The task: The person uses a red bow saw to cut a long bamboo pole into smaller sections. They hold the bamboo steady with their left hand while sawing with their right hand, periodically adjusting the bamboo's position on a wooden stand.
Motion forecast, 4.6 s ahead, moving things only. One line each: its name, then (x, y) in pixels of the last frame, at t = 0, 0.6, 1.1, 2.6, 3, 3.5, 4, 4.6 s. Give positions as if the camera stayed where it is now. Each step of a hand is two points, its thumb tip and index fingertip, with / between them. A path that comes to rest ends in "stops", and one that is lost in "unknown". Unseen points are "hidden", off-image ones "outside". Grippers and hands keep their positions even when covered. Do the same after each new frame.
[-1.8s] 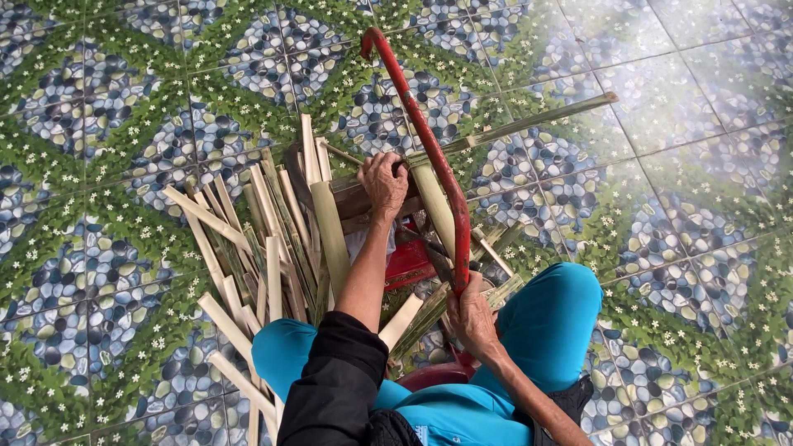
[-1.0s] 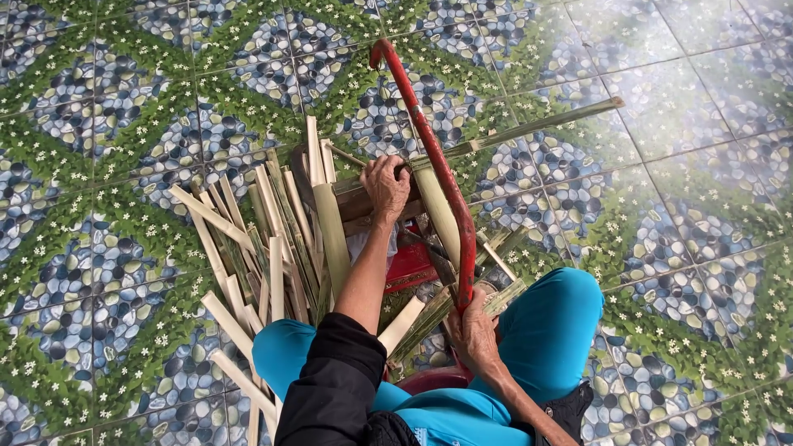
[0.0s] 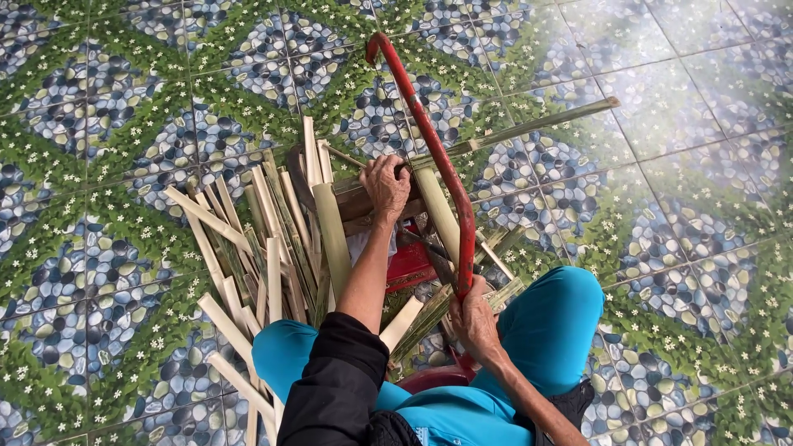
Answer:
red bow saw: (440, 161) (441, 156) (447, 162) (446, 166) (445, 163) (449, 166) (451, 173) (442, 158)

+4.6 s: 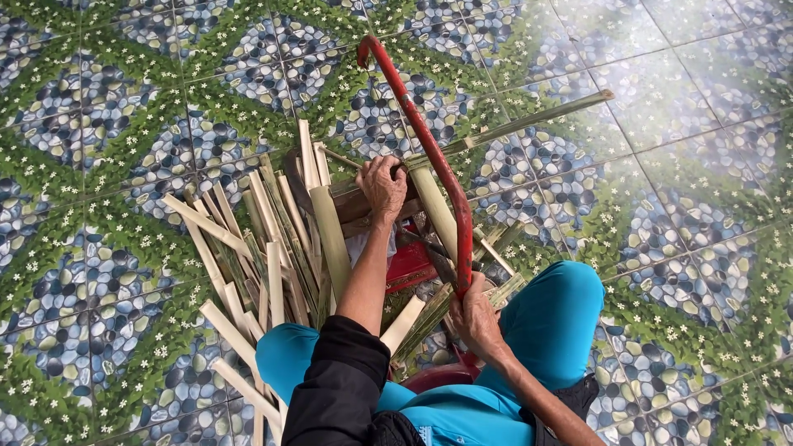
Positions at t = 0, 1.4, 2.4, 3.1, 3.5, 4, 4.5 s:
right hand: (452, 298)/(459, 280) (453, 296)/(458, 286) (456, 299)/(458, 287) (459, 305)/(465, 294) (466, 308)/(465, 299) (458, 306)/(466, 291) (459, 306)/(464, 295)

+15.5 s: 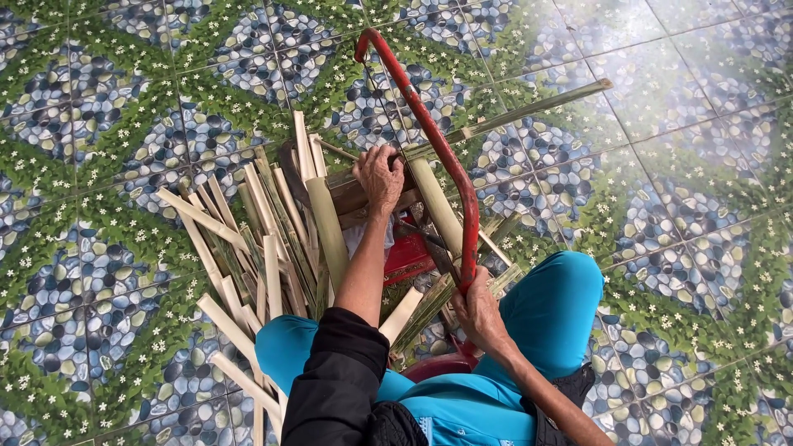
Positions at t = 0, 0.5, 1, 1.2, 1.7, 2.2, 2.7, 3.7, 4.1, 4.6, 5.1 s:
red bow saw: (446, 151) (445, 153) (442, 148) (449, 159) (449, 158) (448, 160) (448, 158) (658, 145) (740, 208) (722, 191) (716, 189)
long green bamboo strip: (472, 130) (473, 130) (471, 130) (472, 128) (471, 128) (472, 130) (472, 129) (469, 130) (464, 133) (459, 136) (444, 149)
left hand: (399, 162)/(394, 154) (398, 162)/(394, 155) (399, 161)/(394, 155) (399, 161)/(394, 154) (397, 161)/(395, 154) (400, 160)/(394, 154) (399, 161)/(394, 155) (391, 158)/(395, 154) (396, 159)/(395, 154) (403, 162)/(395, 151) (384, 177)/(376, 169)
right hand: (455, 291)/(461, 277) (458, 291)/(459, 282) (454, 293)/(460, 279) (455, 302)/(467, 284) (459, 300)/(463, 294) (455, 301)/(467, 284) (459, 299)/(463, 287) (538, 305)/(554, 286) (576, 300)/(588, 323) (574, 297)/(585, 319) (570, 294)/(578, 320)

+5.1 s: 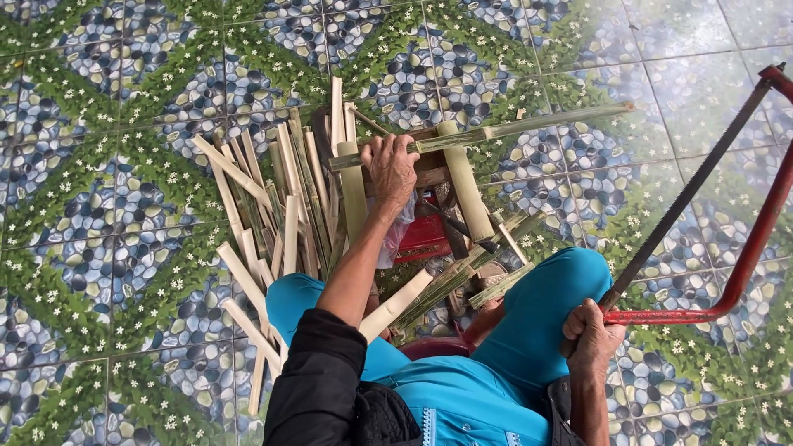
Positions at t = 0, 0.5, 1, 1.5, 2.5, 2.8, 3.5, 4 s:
red bow saw: (768, 213) (757, 240) (758, 253) (749, 250) (748, 247) (755, 247) (738, 257) (712, 294)
long green bamboo strip: (481, 135) (450, 161) (426, 177) (418, 179) stops
short wide bamboo slat: (390, 310) (390, 310) (390, 310) (390, 310) (357, 341) (357, 336) (359, 338) (287, 338)
left hand: (416, 153)/(409, 143) (392, 184)/(382, 175) (365, 207)/(355, 197) (347, 218)/(340, 210) (398, 331)/(392, 323) (388, 313)/(385, 302) (394, 324)/(393, 322) (336, 310)/(334, 319)
right hand: (587, 299)/(590, 326) (586, 302)/(594, 330) (588, 305)/(595, 332) (586, 304)/(594, 330) (591, 308)/(601, 322) (596, 310)/(604, 324) stops

